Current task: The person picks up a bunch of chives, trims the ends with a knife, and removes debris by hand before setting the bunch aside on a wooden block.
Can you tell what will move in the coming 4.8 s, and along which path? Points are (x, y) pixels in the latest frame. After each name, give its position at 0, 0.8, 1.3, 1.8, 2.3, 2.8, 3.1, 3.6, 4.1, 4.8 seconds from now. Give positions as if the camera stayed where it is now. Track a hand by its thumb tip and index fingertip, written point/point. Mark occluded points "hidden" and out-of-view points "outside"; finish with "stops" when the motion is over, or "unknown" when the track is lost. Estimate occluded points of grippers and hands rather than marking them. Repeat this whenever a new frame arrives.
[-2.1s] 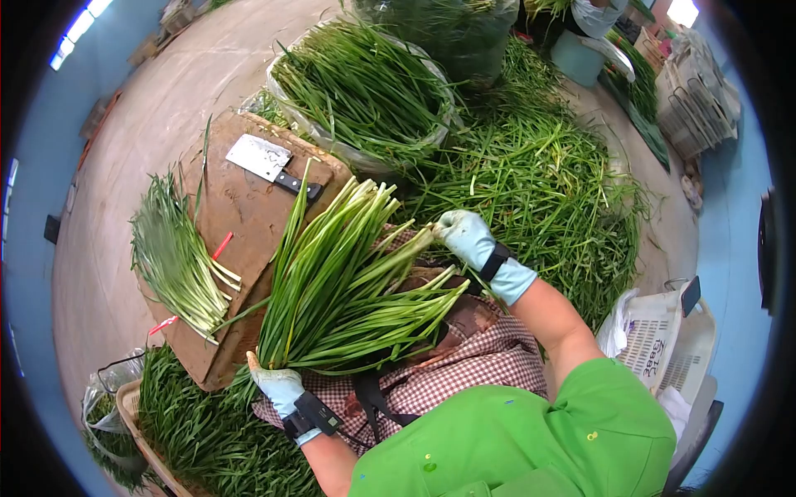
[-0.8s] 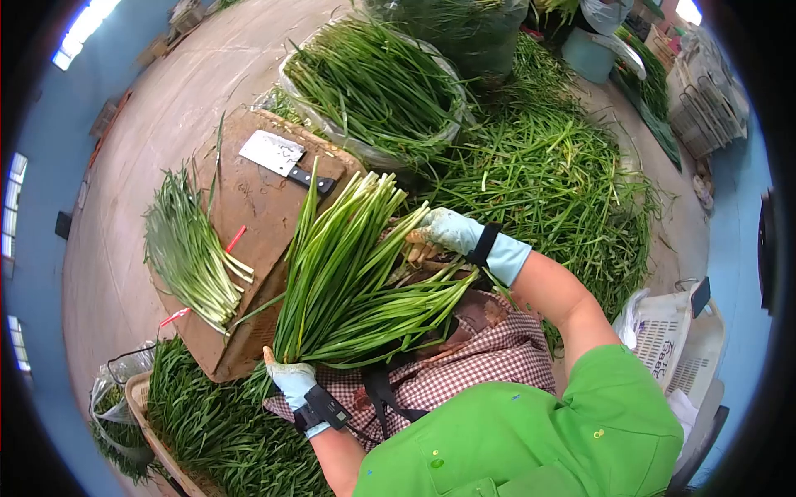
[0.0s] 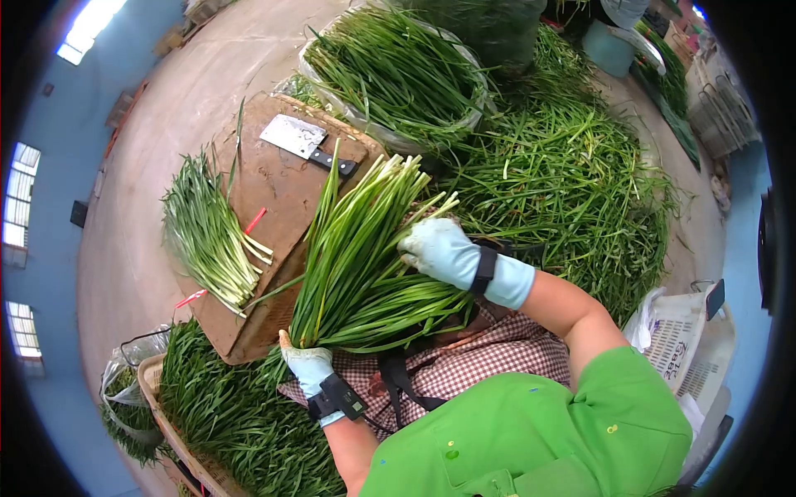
bunch of green chives: (361, 271) (362, 274) (357, 281) (365, 289) (364, 294) (363, 288) stops
chive stalk with a yellowed leaf: hidden hidden hidden (351, 320) (338, 290) (366, 160) (519, 105) hidden hidden hidden
left hand: (278, 332)/(293, 320) (275, 333)/(284, 322) (268, 337)/(265, 320) (263, 338)/(249, 317) (280, 331)/(259, 315) (251, 330)/(254, 314) (257, 334)/(262, 317) (270, 335)/(273, 322) (273, 337)/(284, 321) (271, 332)/(281, 318)
right hand: (408, 257)/(414, 249) (523, 190)/(514, 191) (398, 225)/(386, 193) (419, 177)/(398, 163) (376, 256)/(363, 244) (388, 150)/(381, 152) (517, 117)/(506, 113) (419, 216)/(413, 183) (491, 139)/(489, 137) (398, 218)/(393, 207)

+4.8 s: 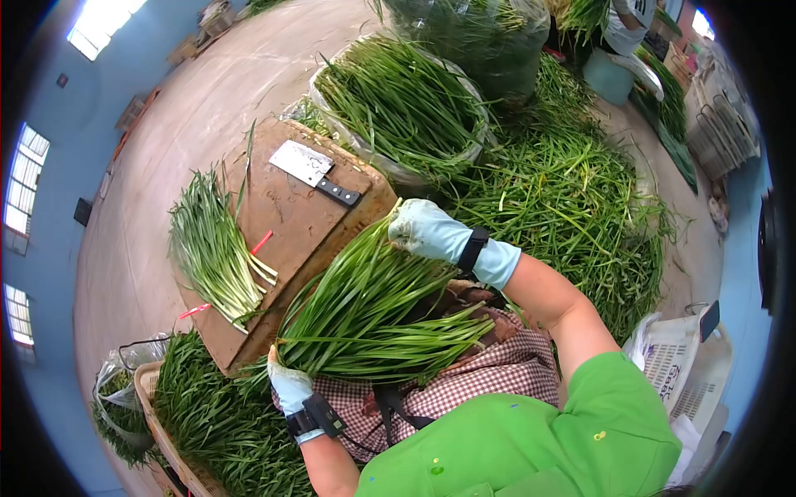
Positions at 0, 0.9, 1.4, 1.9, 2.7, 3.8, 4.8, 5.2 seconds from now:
right hand: (397, 249)/(393, 238) (510, 171)/(507, 167) (413, 258)/(419, 250) (499, 175)/(489, 178) (458, 216)/(465, 199) (449, 249)/(446, 250) (535, 179)/(533, 173) (555, 204)/(549, 201)

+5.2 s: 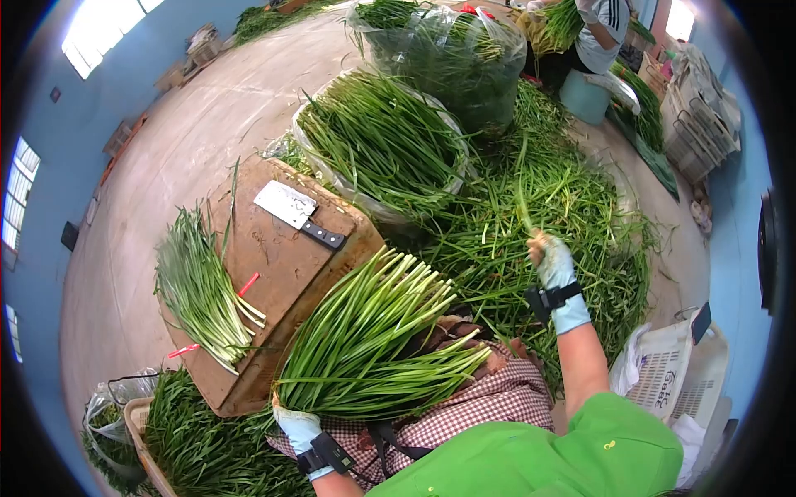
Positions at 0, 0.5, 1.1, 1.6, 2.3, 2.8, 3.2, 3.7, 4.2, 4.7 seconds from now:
right hand: (537, 234)/(531, 232) (434, 292)/(437, 300) (445, 288)/(439, 289) (528, 228)/(531, 214) (438, 267)/(432, 274) (461, 284)/(464, 290) (453, 292)/(444, 286) (447, 325)/(447, 304) (509, 286)/(498, 283) (527, 257)/(522, 257)

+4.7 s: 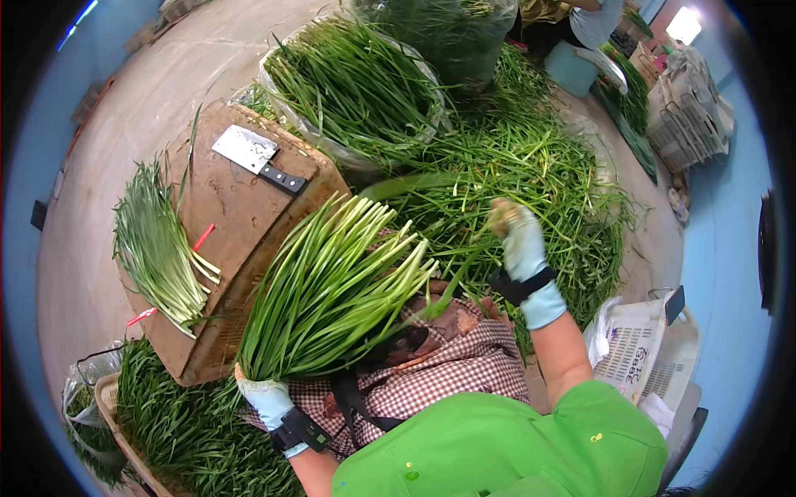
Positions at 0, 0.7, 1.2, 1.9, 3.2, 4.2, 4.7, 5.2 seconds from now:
bunch of green chives: (326, 298) (328, 300) (329, 296) (326, 300) (329, 296) (324, 301) (318, 302) (297, 273)
left hand: (245, 365)/(236, 354) (241, 367)/(239, 355) (243, 366)/(241, 353) (235, 365)/(242, 349) (235, 365)/(238, 352) (231, 366)/(230, 352) (223, 367)/(218, 349) (179, 352)/(160, 332)
right hand: (505, 212)/(500, 211) (433, 280)/(426, 283) (449, 246)/(445, 246) (509, 195)/(503, 197) (411, 235)/(412, 229) (392, 193)/(385, 199) (392, 186)/(396, 185) (414, 286)/(419, 283)

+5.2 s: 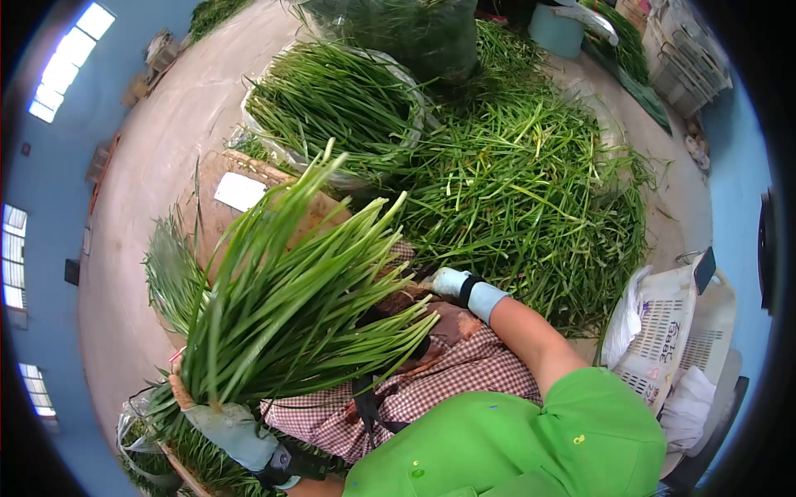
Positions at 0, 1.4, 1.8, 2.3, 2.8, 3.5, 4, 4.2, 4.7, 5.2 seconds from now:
bunch of green chives: (289, 304) (316, 353) (327, 352) (324, 353) (323, 351) (322, 352) (322, 351) (323, 353) (313, 376) (313, 372)
left hand: (198, 380)/(185, 366) (240, 411)/(222, 400) (241, 411)/(232, 398) (229, 410)/(232, 397) (228, 407)/(232, 397) (232, 412)/(232, 399) (230, 410)/(234, 403) (229, 410)/(233, 407) (239, 452)/(237, 442) (231, 438)/(234, 433)
right hand: (424, 291)/(429, 287) (317, 277)/(318, 269) (383, 251)/(378, 231) (361, 250)/(362, 248) (350, 274)/(353, 273) (355, 279)/(360, 279) (450, 172)/(447, 161) (480, 176)/(486, 151) (357, 291)/(365, 283) (301, 239)/(300, 250)

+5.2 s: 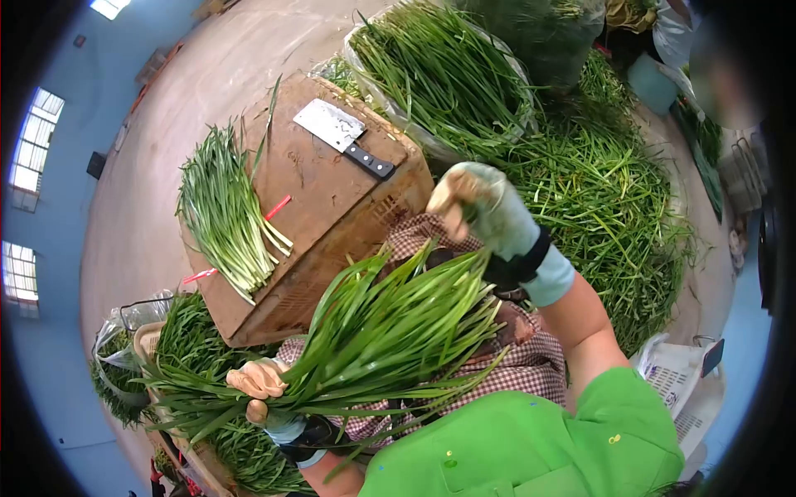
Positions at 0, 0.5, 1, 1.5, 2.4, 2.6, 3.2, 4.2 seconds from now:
right hand: (448, 192)/(434, 202) (420, 270)/(407, 250) (491, 195)/(479, 198) (456, 255)/(451, 243) (421, 271)/(418, 261) (411, 272)/(405, 264) (419, 249)/(420, 247) (404, 276)/(403, 264)

